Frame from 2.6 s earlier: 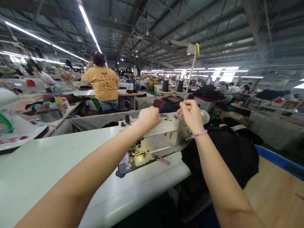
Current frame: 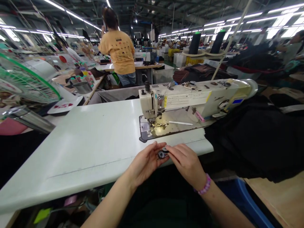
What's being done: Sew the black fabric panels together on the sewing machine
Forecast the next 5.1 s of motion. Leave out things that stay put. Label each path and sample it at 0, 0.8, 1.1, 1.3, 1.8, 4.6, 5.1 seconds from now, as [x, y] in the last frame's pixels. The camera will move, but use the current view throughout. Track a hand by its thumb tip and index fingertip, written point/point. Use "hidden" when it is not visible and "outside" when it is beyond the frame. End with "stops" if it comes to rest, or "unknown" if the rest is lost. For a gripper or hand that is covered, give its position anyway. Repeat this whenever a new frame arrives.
small metal bobbin with black thread: [162, 154] [157, 149] [163, 151] [165, 152] [170, 155] hidden hidden
left hand: [157, 143]/[166, 145] [161, 151]/[162, 144] [164, 152]/[165, 143] [168, 154]/[168, 145] [171, 156]/[168, 146] unknown
right hand: [171, 154]/[164, 149] [170, 152]/[167, 155] [176, 144]/[175, 148] [177, 139]/[176, 143] [171, 140]/[171, 145] [179, 135]/[178, 137] [271, 158]/[266, 159]

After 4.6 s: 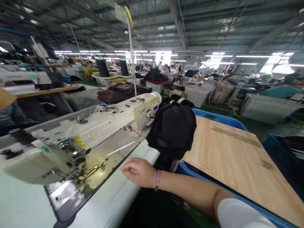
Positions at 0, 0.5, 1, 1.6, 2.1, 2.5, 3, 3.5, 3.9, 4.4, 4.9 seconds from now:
black fabric panel: [174, 128] [177, 128] [209, 80] [130, 225] hidden outside outside outside outside outside outside
right hand: [124, 171]/[124, 174] [185, 142]/[185, 144] [209, 83]/[199, 78] unknown

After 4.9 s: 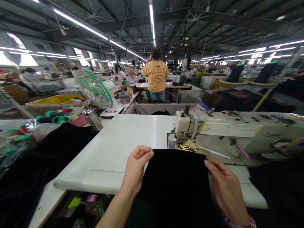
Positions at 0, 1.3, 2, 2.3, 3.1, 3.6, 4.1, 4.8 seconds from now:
black fabric panel: [176, 184] [178, 185] [176, 188] [175, 188] [160, 164] [163, 177] [167, 168] [166, 161]
left hand: [154, 153]/[149, 153] [156, 154]/[154, 151] [156, 156]/[154, 154] [155, 156]/[153, 156] [159, 128]/[158, 128] [172, 147]/[173, 146] [176, 143]/[176, 140] [184, 182]/[186, 185]
right hand: [205, 161]/[205, 158] [205, 160]/[205, 159] [205, 161]/[206, 159] [205, 162]/[205, 159] [190, 181]/[193, 180] [193, 198]/[185, 195] [194, 190]/[186, 189] [194, 194]/[185, 188]

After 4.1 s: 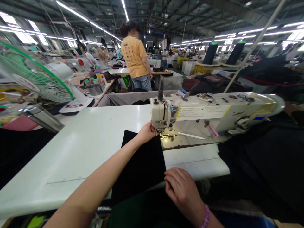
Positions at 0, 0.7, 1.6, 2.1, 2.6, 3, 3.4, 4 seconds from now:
black fabric panel: [142, 165] [139, 159] [139, 129] [136, 126] [129, 124] stops
left hand: [155, 134]/[155, 131] [161, 174]/[164, 177] [155, 143]/[159, 142] [153, 135]/[157, 133] [175, 191]/[186, 172] [174, 190]/[186, 173] [193, 193]/[203, 178] [202, 194]/[215, 183]

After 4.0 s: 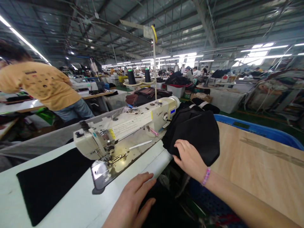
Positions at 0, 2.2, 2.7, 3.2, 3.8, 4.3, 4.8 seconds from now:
black fabric panel: [194, 134] hidden [3, 167] outside outside outside outside
right hand: [173, 155]/[173, 151] outside [107, 134]/[121, 141] [127, 216]/[129, 221] [109, 183]/[113, 181] [116, 175]/[120, 169] [117, 178]/[124, 169]

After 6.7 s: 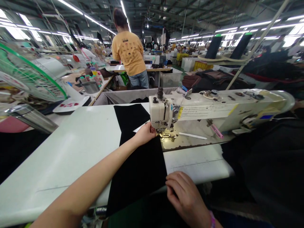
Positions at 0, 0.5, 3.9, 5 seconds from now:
black fabric panel: [139, 168] [138, 169] [126, 125] [126, 125]
black fabric panel: hidden hidden [152, 199] [148, 177]
left hand: [156, 134]/[155, 132] [164, 193]/[169, 186] outside/[108, 227] [118, 153]/[120, 157]
right hand: [173, 186]/[165, 187] [175, 192]/[164, 189] [189, 207]/[202, 227] [176, 156]/[176, 151]

